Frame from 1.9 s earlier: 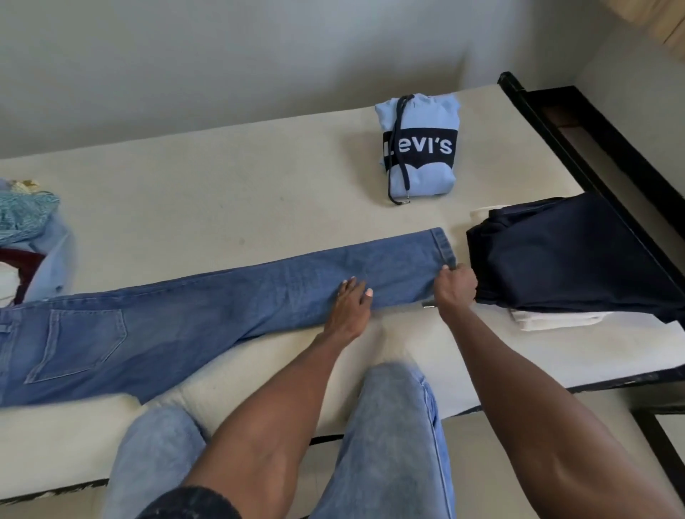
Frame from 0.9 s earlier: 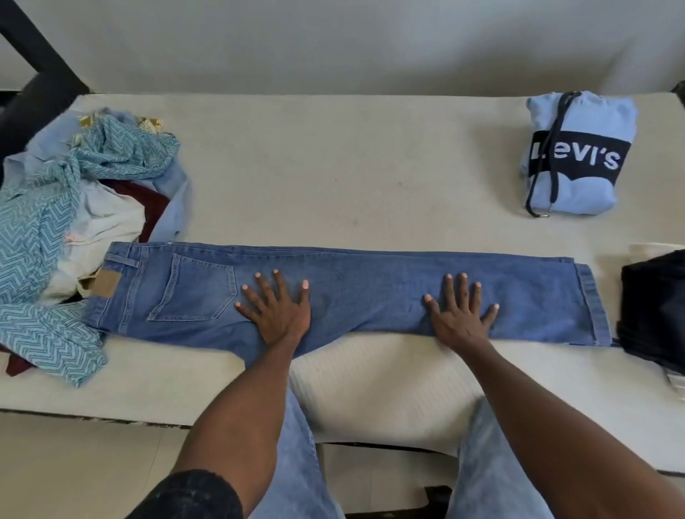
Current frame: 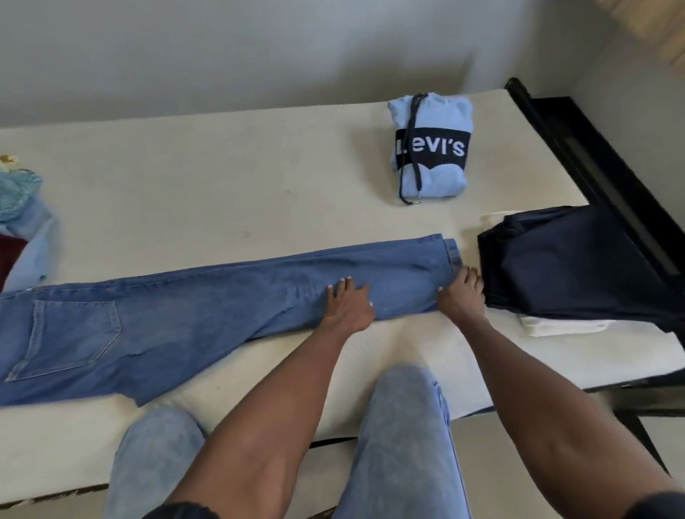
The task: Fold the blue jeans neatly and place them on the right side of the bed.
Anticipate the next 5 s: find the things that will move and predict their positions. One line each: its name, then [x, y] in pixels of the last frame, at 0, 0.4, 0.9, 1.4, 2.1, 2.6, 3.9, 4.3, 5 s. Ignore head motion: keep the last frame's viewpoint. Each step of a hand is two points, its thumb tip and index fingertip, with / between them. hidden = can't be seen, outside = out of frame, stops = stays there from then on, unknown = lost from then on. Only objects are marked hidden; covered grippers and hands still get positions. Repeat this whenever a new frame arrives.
blue jeans: [225, 310] [225, 308] [134, 332] [143, 324] [163, 323] [273, 318] [238, 319] [263, 317] [311, 307]
left hand: [368, 302]/[362, 280] [382, 259]/[381, 278] [224, 279]/[217, 278] [230, 309]/[216, 287] [251, 315]/[243, 298] [367, 229]/[380, 255] [179, 312]/[175, 328] [218, 327]/[216, 331] [301, 282]/[281, 267]
right hand: [440, 288]/[467, 270] [441, 276]/[441, 273] [263, 285]/[273, 301] [264, 311]/[271, 286] [311, 290]/[314, 285] [399, 228]/[405, 226] [294, 314]/[320, 316] [319, 309]/[327, 303] [370, 304]/[382, 303]

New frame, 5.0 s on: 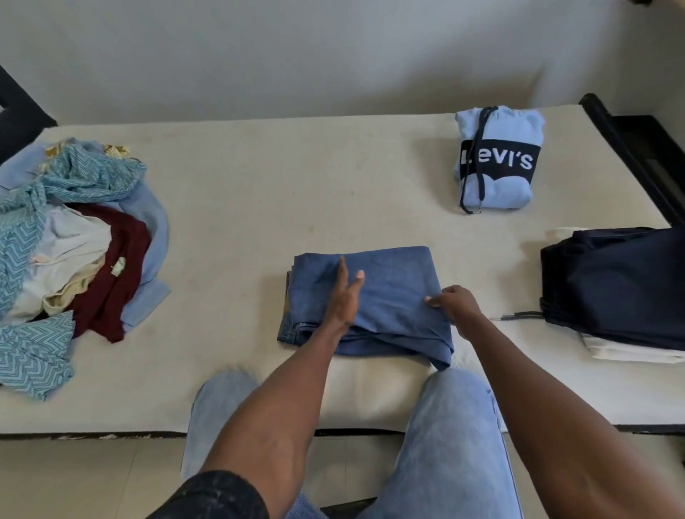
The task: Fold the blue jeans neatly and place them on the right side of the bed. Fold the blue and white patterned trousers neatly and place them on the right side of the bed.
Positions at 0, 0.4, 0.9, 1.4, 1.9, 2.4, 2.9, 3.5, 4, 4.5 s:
blue jeans: [369, 300] [369, 299] [303, 277] [313, 306] [314, 307] [312, 303] [476, 271] [634, 278] [670, 285] hidden
left hand: [363, 274]/[344, 260] [342, 267]/[347, 267] [282, 284]/[278, 294] [303, 320]/[292, 278] [293, 299]/[300, 290] [306, 301]/[298, 312] [491, 273]/[491, 280] [632, 298]/[638, 244] [539, 277]/[562, 233] [242, 265]/[248, 257]
right hand: [426, 303]/[437, 304] [416, 279]/[426, 279] [288, 286]/[288, 293] [312, 282]/[308, 252] [318, 280]/[333, 254] [323, 310]/[335, 308] [528, 285]/[527, 284] [644, 285]/[663, 268] [629, 280]/[641, 253] [334, 259]/[330, 256]

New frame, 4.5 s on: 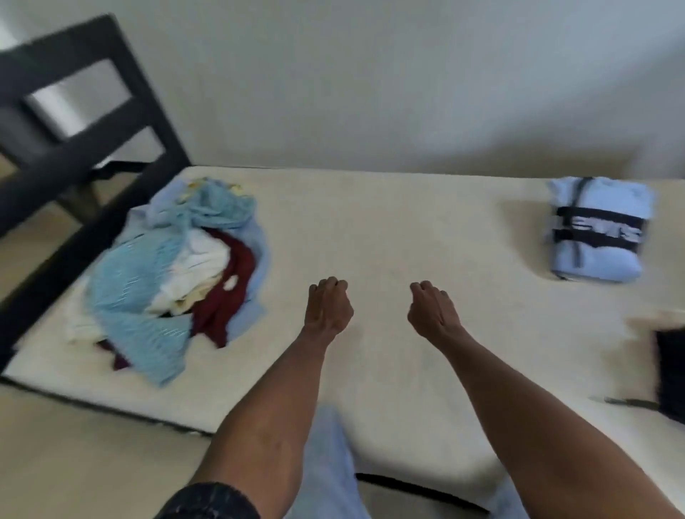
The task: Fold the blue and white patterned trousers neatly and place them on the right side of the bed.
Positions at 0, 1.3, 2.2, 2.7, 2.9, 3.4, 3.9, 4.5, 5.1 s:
blue and white patterned trousers: [139, 273] [139, 273] [165, 269] [430, 318] [460, 380] [428, 357] [433, 366] [449, 371] [496, 372]
maroon garment: [225, 289] [295, 320] [310, 329] [310, 329] [310, 329] [314, 327] [258, 333] [277, 366] [277, 366]
left hand: [338, 298]/[342, 291] [383, 323]/[383, 329] [234, 278]/[235, 280] [392, 324]/[396, 326] [359, 332]/[362, 330] [360, 346]/[360, 312] [285, 299]/[269, 293] [418, 325]/[410, 329] [433, 198]/[422, 196]
right hand: [424, 305]/[419, 301] [357, 312]/[362, 316] [295, 275]/[292, 290] [507, 291]/[499, 288] [505, 390]/[514, 390] [429, 354]/[435, 331] [437, 340]/[436, 346] [457, 347]/[451, 351] [499, 196]/[516, 196]

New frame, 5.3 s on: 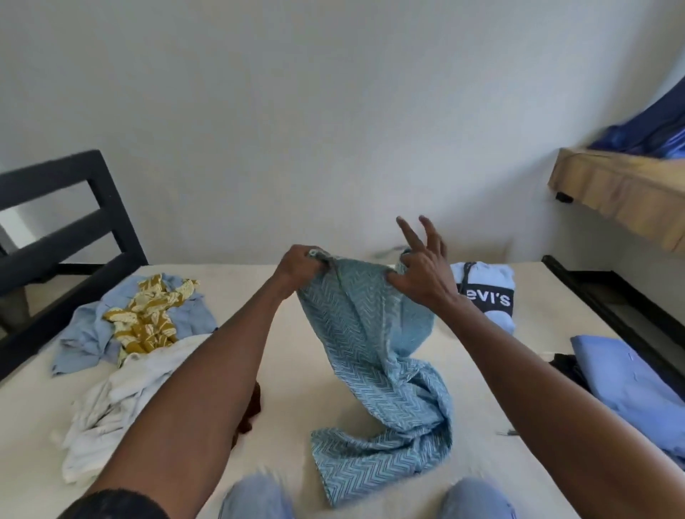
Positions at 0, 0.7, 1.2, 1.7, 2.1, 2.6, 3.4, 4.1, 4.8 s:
blue and white patterned trousers: [380, 369] [361, 367] [369, 382] [367, 419] [367, 416] [373, 399] [345, 360] [307, 331] [310, 336]
left hand: [331, 269]/[336, 264] [283, 278]/[279, 273] [311, 303]/[304, 305] [363, 336]/[363, 333] [362, 331]/[354, 310] [353, 302]/[359, 279] [315, 245]/[330, 233] [283, 188]/[297, 178] [273, 200]/[286, 197]
right hand: [388, 275]/[401, 278] [436, 264]/[435, 266] [421, 313]/[426, 311] [367, 346]/[367, 346] [369, 330]/[368, 329] [365, 295]/[367, 290] [318, 285]/[322, 273] [363, 310]/[368, 304] [305, 315]/[306, 307]

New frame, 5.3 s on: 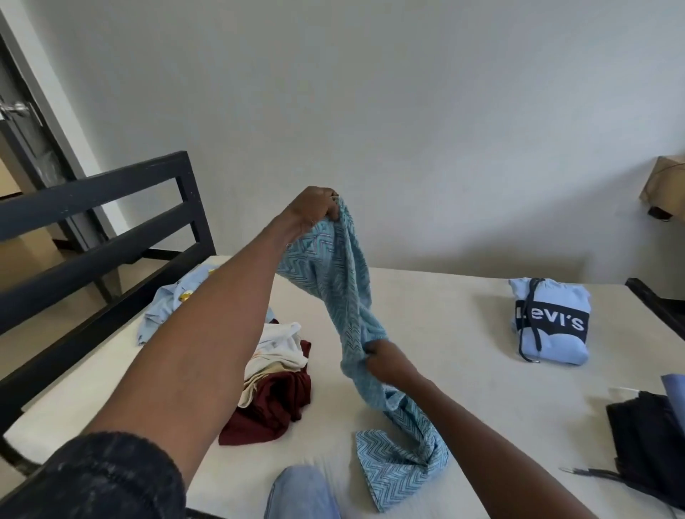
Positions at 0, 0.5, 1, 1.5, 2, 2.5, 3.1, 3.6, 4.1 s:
blue and white patterned trousers: [359, 342] [347, 346] [375, 311] [373, 279] [383, 246] [410, 242] [380, 288] [349, 292] [360, 287]
left hand: [336, 219]/[339, 213] [317, 219]/[332, 220] [340, 181]/[364, 175] [361, 100]/[392, 101] [334, 62]/[355, 66] [306, 84]/[329, 75] [337, 125]/[329, 114] [316, 126]/[335, 115] [310, 120]/[329, 107]
right hand: [370, 362]/[366, 367] [347, 325]/[346, 297] [383, 236]/[367, 246] [373, 192]/[362, 196] [375, 205]/[379, 206] [481, 218]/[482, 217] [417, 283]/[411, 290] [346, 273]/[344, 277] [377, 278]/[373, 279]

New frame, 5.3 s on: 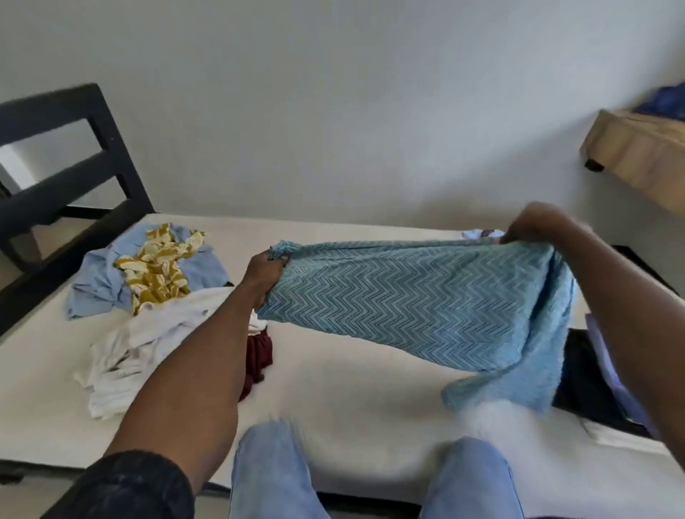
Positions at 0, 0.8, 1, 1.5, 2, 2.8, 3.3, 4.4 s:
blue and white patterned trousers: [449, 305] [416, 372] [408, 367] [386, 367] [402, 368] [395, 374] [394, 375] [408, 367]
left hand: [288, 257]/[291, 261] [266, 336]/[258, 324] [262, 337]/[253, 325] [247, 345]/[244, 320] [326, 361]/[320, 345] [405, 387]/[409, 350] [407, 389]/[412, 349] [271, 352]/[270, 342]
right hand: [492, 240]/[518, 232] [366, 343]/[367, 335] [361, 357]/[365, 338] [318, 366]/[330, 346] [354, 369]/[363, 354] [467, 372]/[475, 372] [485, 347]/[497, 351] [365, 364]/[370, 353]

